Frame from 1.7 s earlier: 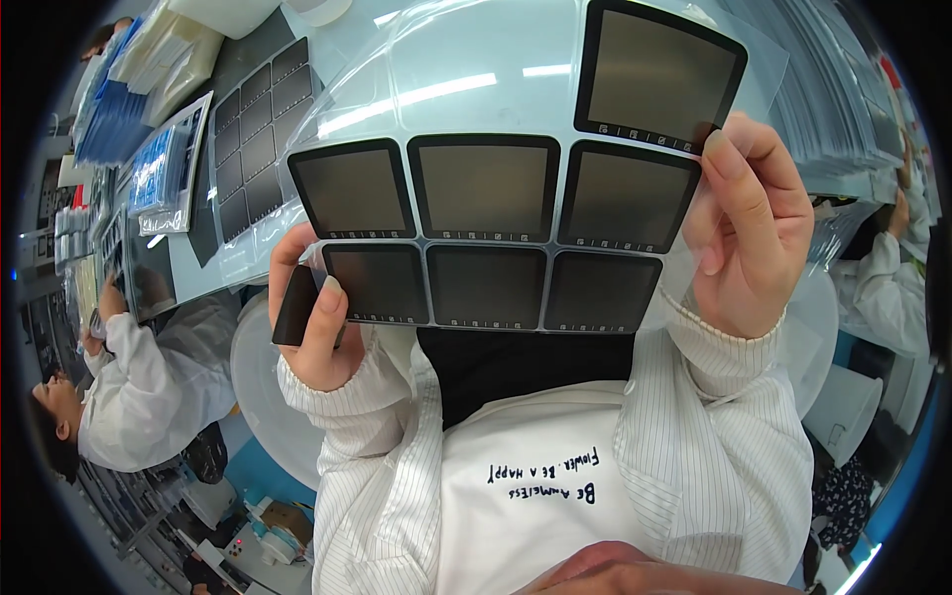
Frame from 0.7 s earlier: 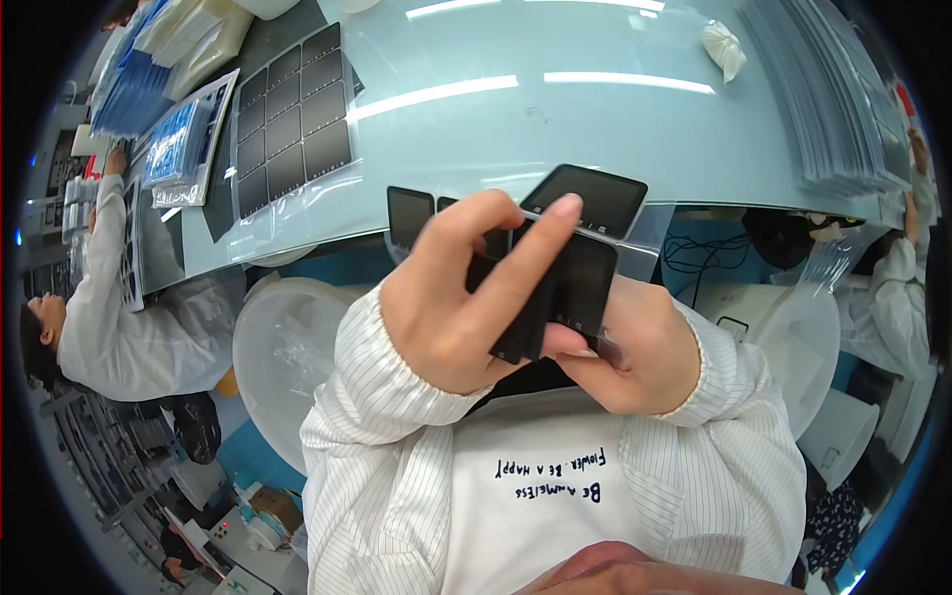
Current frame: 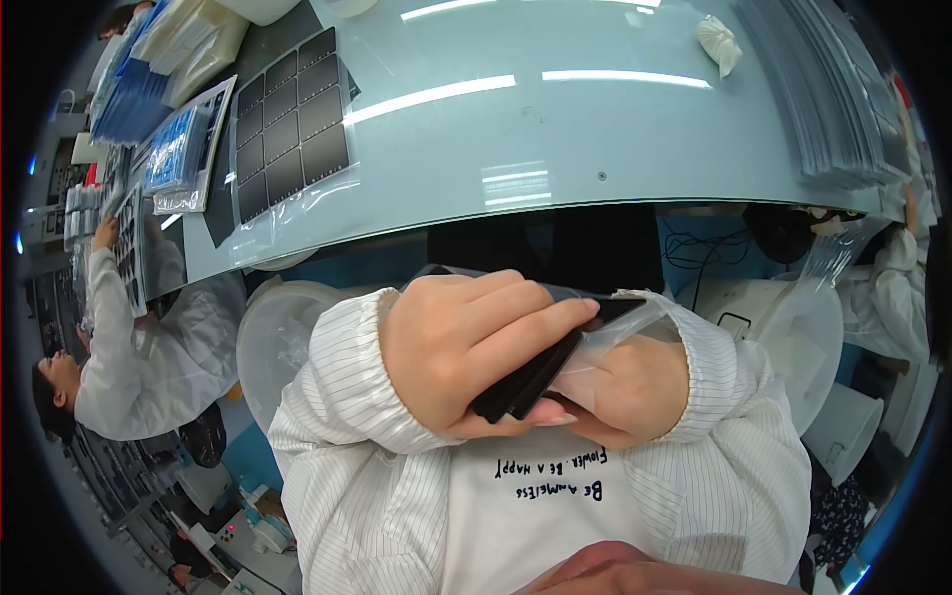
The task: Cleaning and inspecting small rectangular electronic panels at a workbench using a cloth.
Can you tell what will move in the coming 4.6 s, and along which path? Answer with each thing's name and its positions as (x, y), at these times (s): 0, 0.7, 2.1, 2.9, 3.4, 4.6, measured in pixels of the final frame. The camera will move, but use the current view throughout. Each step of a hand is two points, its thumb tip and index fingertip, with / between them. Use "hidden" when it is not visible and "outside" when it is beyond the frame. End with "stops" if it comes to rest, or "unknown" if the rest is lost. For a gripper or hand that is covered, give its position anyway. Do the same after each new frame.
clear film sheet with black panels: (602, 320) (533, 289) (600, 278) (592, 254) (644, 215) (586, 196)
small stack of black panels: (524, 382) (424, 301) (426, 335) (412, 326) (433, 350) (330, 324)
left hand: (569, 426)/(578, 301) (432, 305)/(485, 240) (487, 320)/(434, 203) (466, 309)/(410, 184) (496, 344)/(472, 222) (383, 317)/(321, 198)
right hand: (554, 413)/(532, 394) (551, 377)/(500, 327) (716, 323)/(762, 188) (804, 223)/(747, 155) (853, 175)/(822, 162) (854, 104)/(803, 51)

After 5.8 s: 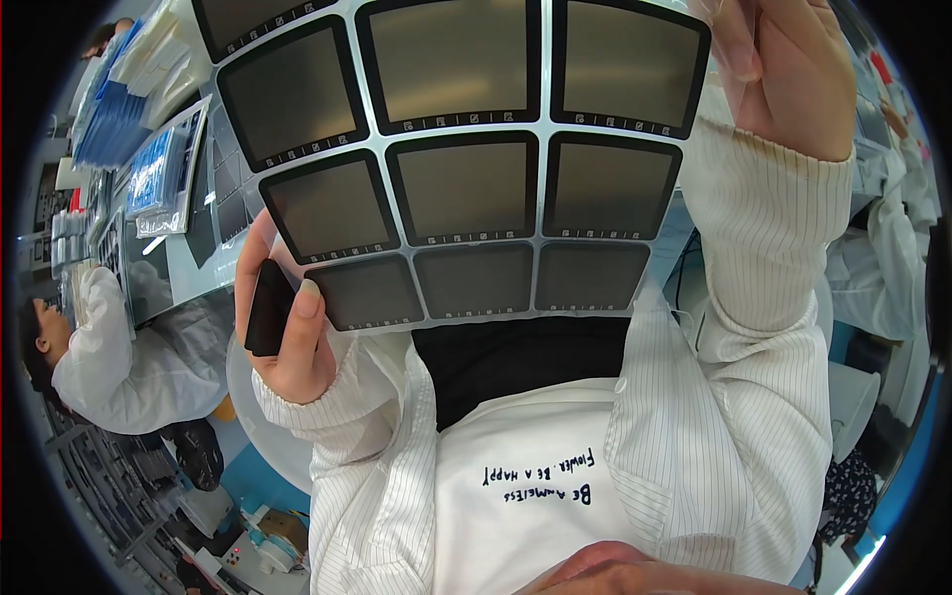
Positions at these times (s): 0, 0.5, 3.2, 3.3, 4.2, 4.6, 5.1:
clear film sheet with black panels: (469, 126) (486, 131) (492, 66) (518, 77) (477, 194) (463, 113) (484, 127)
small stack of black panels: (269, 308) (287, 316) (312, 249) (346, 250) (359, 269) (364, 276) (373, 272)
left hand: (305, 297)/(260, 212) (333, 319)/(286, 221) (371, 246)/(346, 172) (409, 240)/(392, 183) (387, 379)/(412, 333) (327, 247)/(367, 216) (386, 240)/(386, 224)

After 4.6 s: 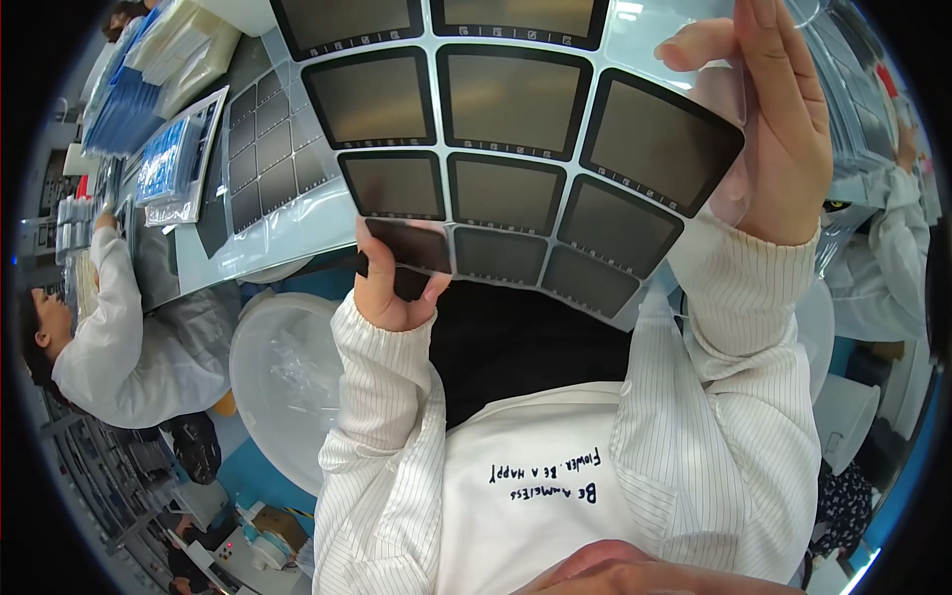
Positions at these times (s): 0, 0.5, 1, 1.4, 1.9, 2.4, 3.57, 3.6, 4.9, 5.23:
clear film sheet with black panels: (513, 126) (527, 140) (529, 148) (553, 180) (626, 168) (747, 164) (427, 227) (429, 228) (460, 229) (442, 245)
small stack of black panels: (394, 275) (399, 272) (398, 286) (434, 285) (456, 307) (379, 276) (259, 283) (258, 282) (302, 218) (269, 244)
left hand: (360, 245)/(399, 216) (413, 240)/(412, 225) (416, 254)/(418, 229) (470, 297)/(481, 246) (472, 327)/(489, 264) (405, 269)/(404, 226) (266, 239)/(265, 161) (265, 240)/(265, 160) (351, 179)/(349, 173) (301, 195)/(302, 182)
right hand: outside (771, 28)/outside (734, 68)/(685, 22) (747, 123)/(702, 45) (805, 97)/(792, 55) (871, 91)/(831, 20) (570, 237)/(559, 216) (572, 238)/(560, 217) (589, 249)/(578, 235) (579, 268)/(569, 250)

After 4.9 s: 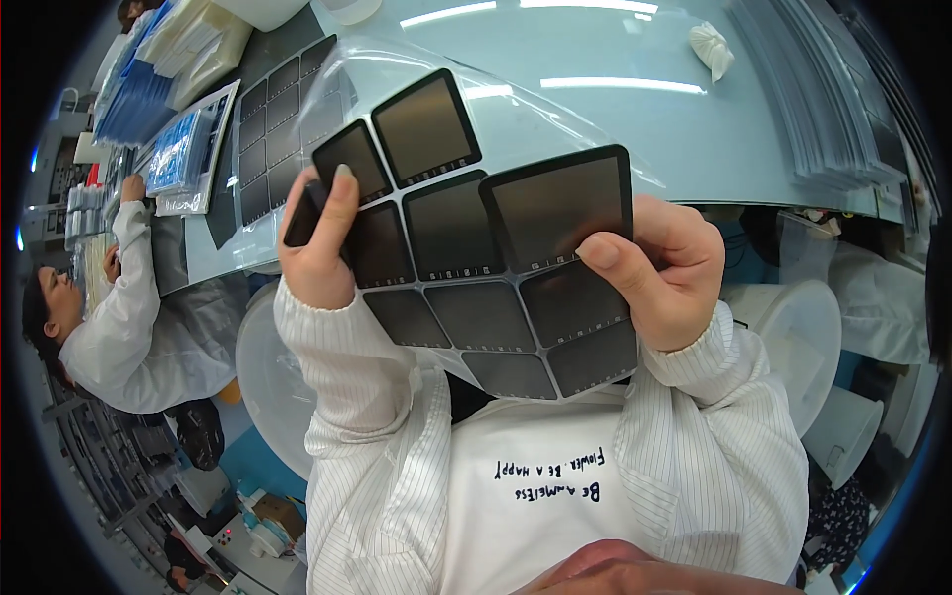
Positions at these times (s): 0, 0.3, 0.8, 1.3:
clear film sheet with black panels: (458, 231) (439, 246) (504, 230) (439, 211)
small stack of black panels: (305, 214) (272, 239) (262, 248) (509, 322)
left hand: (354, 177)/(353, 170) (303, 192)/(305, 179) (296, 206)/(283, 187) (574, 334)/(516, 219)
right hand: (585, 256)/(576, 241) (573, 275)/(566, 256) (566, 249)/(560, 233) (520, 326)/(530, 295)

